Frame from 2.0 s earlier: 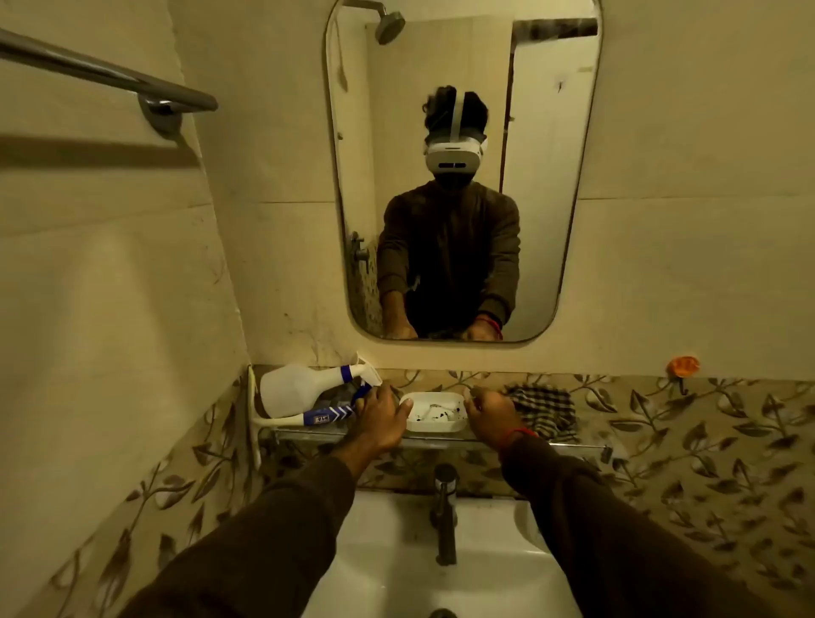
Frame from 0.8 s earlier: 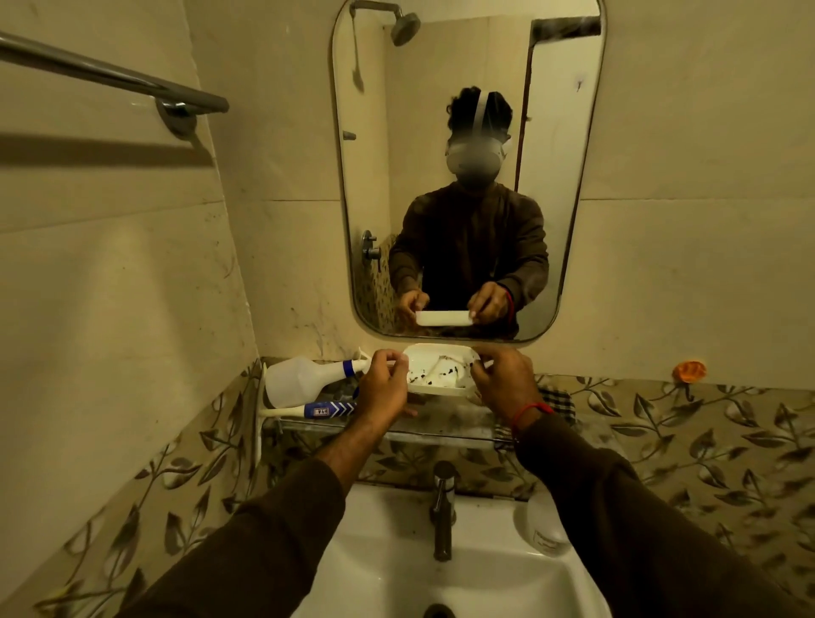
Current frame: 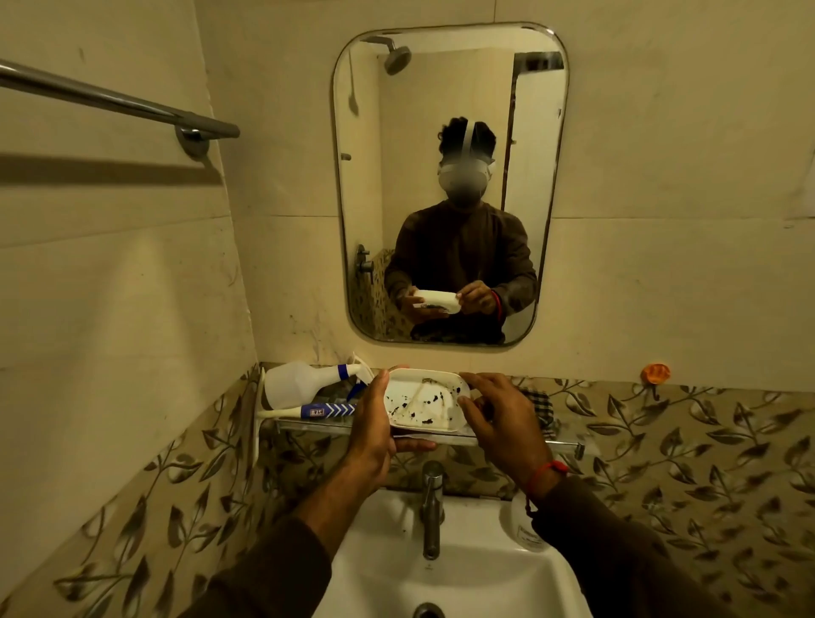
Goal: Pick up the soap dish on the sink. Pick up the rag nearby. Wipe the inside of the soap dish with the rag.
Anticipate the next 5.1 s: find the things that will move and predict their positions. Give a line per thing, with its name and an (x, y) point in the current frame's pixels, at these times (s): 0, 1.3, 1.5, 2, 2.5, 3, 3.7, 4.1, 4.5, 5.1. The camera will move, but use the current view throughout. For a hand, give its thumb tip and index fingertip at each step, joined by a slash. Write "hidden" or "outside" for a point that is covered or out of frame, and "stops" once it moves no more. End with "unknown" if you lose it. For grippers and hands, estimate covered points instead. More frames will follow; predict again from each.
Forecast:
white plastic soap dish: (427, 401) (405, 421) (405, 422) (421, 418) (445, 433) (459, 411) (444, 428) (455, 443) (458, 453) (463, 442)
dark checkered rag: (539, 409) (506, 414) (506, 413) (524, 364) (467, 406) (442, 424) (457, 460) (474, 464) (464, 438) (477, 453)
left hand: (383, 373)/(408, 374) (367, 395)/(384, 398) (367, 396)/(382, 399) (383, 392)/(400, 398) (423, 389)/(445, 398) (419, 389)/(445, 399) (424, 390)/(445, 397) (436, 392)/(448, 407) (438, 389)/(451, 407) (443, 392)/(463, 410)
right hand: (461, 398)/(461, 372) (514, 413)/(534, 400) (519, 407)/(529, 400) (537, 347)/(542, 338) (475, 395)/(480, 373) (448, 446)/(431, 403) (448, 469)/(425, 440) (492, 488)/(458, 462) (467, 452)/(441, 409) (482, 466)/(481, 435)

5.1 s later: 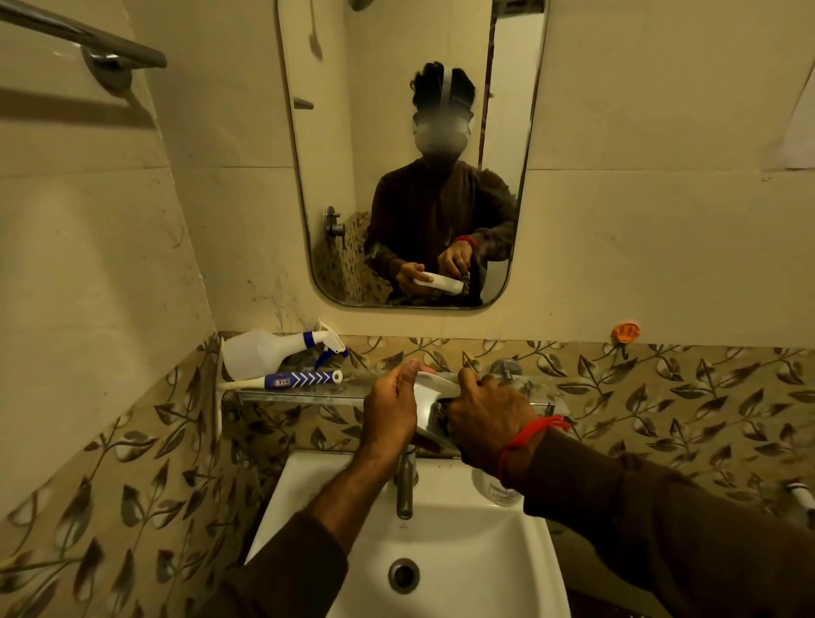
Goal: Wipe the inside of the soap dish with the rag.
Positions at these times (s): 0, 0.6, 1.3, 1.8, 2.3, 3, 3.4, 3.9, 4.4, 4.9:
white plastic soap dish: (432, 408) (426, 412) (415, 424) (417, 422) (408, 372) (413, 371) (423, 395) (421, 390) (425, 397) (410, 387)
dark checkered rag: (446, 418) (473, 392) (425, 391) (412, 395) (412, 394) (430, 398) (428, 371) (425, 389) (417, 368) (414, 367)
left hand: (411, 357)/(432, 375) (397, 359)/(411, 376) (376, 367)/(422, 360) (384, 363)/(441, 373) (391, 330)/(434, 353) (398, 320)/(439, 346) (397, 311)/(462, 328) (390, 309)/(459, 342) (388, 315)/(456, 341) (381, 309)/(445, 340)
right hand: (451, 431)/(450, 399) (471, 363)/(470, 353) (409, 392)/(400, 368) (412, 412)/(392, 395) (414, 403)/(394, 404) (427, 419)/(424, 386) (429, 343)/(425, 317) (414, 396)/(407, 347) (414, 373)/(420, 343) (421, 381)/(413, 343)

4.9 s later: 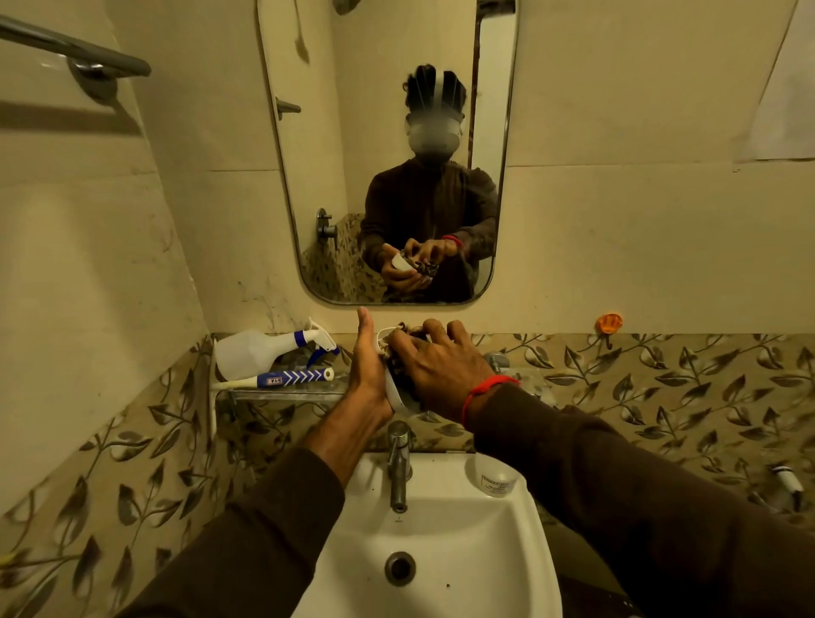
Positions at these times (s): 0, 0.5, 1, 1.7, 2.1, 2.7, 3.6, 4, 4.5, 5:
white plastic soap dish: (396, 380) (390, 362) (400, 367) (398, 376) (401, 377) (402, 366) (409, 380) (408, 370) (364, 337) (396, 358)
dark checkered rag: (399, 361) (403, 379) (415, 390) (440, 338) (408, 374) (414, 412) (414, 356) (418, 389) (467, 458) (405, 353)
left hand: (366, 305)/(429, 334) (379, 320)/(407, 337) (390, 330)/(416, 340) (349, 324)/(405, 332) (380, 322)/(431, 330) (374, 313)/(429, 339) (397, 315)/(430, 333) (398, 330)/(420, 330) (339, 291)/(366, 293) (396, 313)/(415, 317)
right hand: (406, 373)/(398, 337) (404, 383)/(411, 359) (405, 377)/(415, 368) (449, 305)/(431, 318) (404, 356)/(409, 337) (417, 423)/(408, 389) (420, 381)/(427, 361) (419, 398)/(427, 388) (437, 414)/(433, 422) (409, 395)/(393, 360)

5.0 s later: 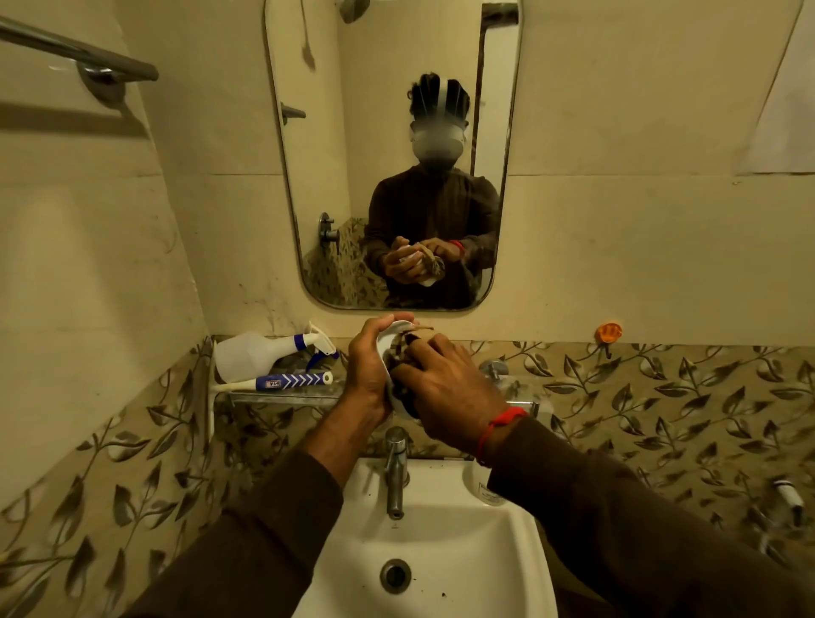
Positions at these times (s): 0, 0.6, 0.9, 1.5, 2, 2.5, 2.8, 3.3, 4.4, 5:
white plastic soap dish: (395, 363) (397, 363) (403, 370) (399, 388) (408, 413) (414, 404) (423, 404) (424, 415) (425, 385) (419, 394)
dark checkered rag: (404, 359) (414, 384) (412, 408) (423, 373) (411, 399) (421, 373) (419, 372) (423, 404) (441, 444) (453, 383)
left hand: (396, 319)/(415, 323) (390, 321)/(410, 329) (396, 328)/(416, 333) (373, 333)/(416, 344) (392, 351)/(434, 364) (413, 342)/(448, 357) (401, 342)/(436, 340) (402, 352)/(448, 365) (420, 327)/(458, 340) (397, 325)/(438, 334)
right hand: (407, 401)/(392, 366) (417, 407)/(404, 366) (407, 399)/(413, 401) (436, 342)/(435, 337) (425, 416)/(400, 370) (414, 370)/(419, 354) (412, 358)/(413, 357) (425, 410)/(404, 355) (443, 459)/(409, 436) (460, 397)/(429, 358)

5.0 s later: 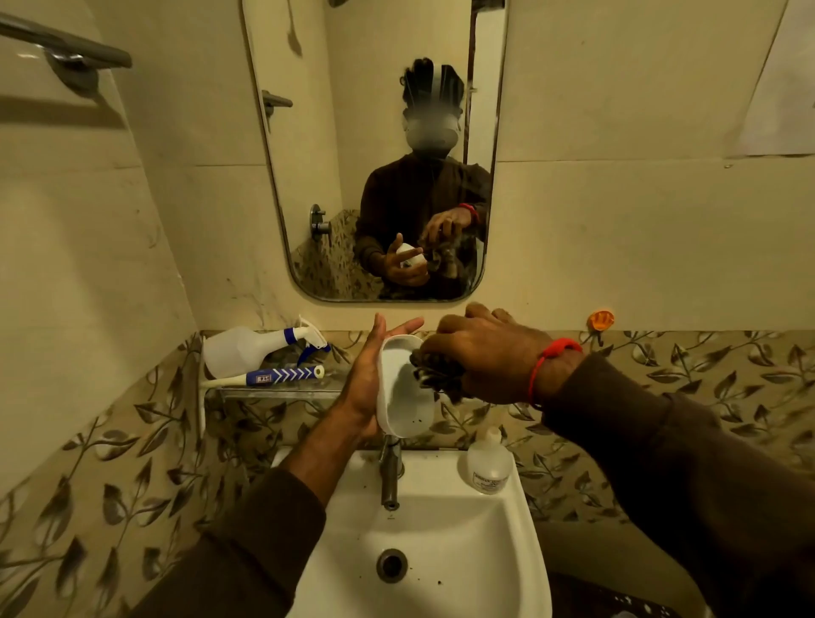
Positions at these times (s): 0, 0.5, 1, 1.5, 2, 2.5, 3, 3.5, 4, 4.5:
white plastic soap dish: (407, 386) (399, 373) (411, 385) (387, 384) (388, 369) (401, 369) (415, 400) (424, 410) (408, 372) (388, 382)
dark checkered rag: (441, 373) (410, 394) (423, 444) (438, 368) (386, 418) (419, 395) (434, 360) (412, 378) (419, 408) (445, 365)
left hand: (384, 317)/(427, 324) (388, 324)/(422, 330) (412, 336)/(438, 345) (370, 318)/(407, 327) (373, 331)/(406, 324) (359, 321)/(418, 332) (356, 336)/(407, 333) (382, 325)/(444, 351) (404, 337)/(422, 336) (389, 365)/(404, 364)
right hand: (448, 388)/(416, 350) (432, 433)/(410, 403) (416, 457)/(408, 418) (440, 348)/(428, 333) (387, 435)/(401, 398) (415, 369)/(400, 367) (450, 334)/(444, 319) (429, 407)/(403, 356) (421, 416)/(415, 391) (438, 357)/(434, 336)

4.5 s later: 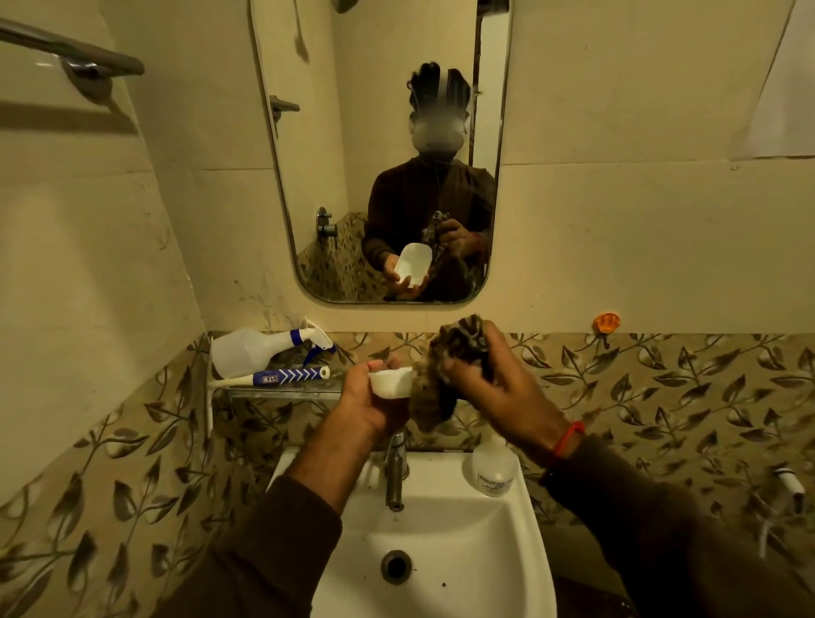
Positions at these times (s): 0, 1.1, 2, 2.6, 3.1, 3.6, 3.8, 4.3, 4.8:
white plastic soap dish: (393, 382) (403, 383) (422, 405) (411, 416) (437, 457) (415, 447) (407, 447) (406, 461) (423, 487)
dark checkered rag: (450, 366) (406, 414) (435, 378) (453, 423) (452, 429) (450, 452) (458, 417) (498, 415) (478, 484)
left hand: (395, 366)/(410, 365) (403, 359)/(431, 362) (393, 351)/(412, 354) (378, 360)/(403, 380) (421, 376)/(416, 380) (412, 388)/(391, 370) (393, 394)/(380, 370) (396, 413)/(397, 367) (405, 414)/(409, 391)
right hand: (443, 358)/(439, 337) (402, 422)/(394, 394) (409, 367)/(417, 372) (415, 444)/(417, 403) (413, 427)/(413, 427) (428, 457)/(418, 450) (470, 384)/(453, 379) (509, 374)/(500, 361) (442, 476)/(448, 438)

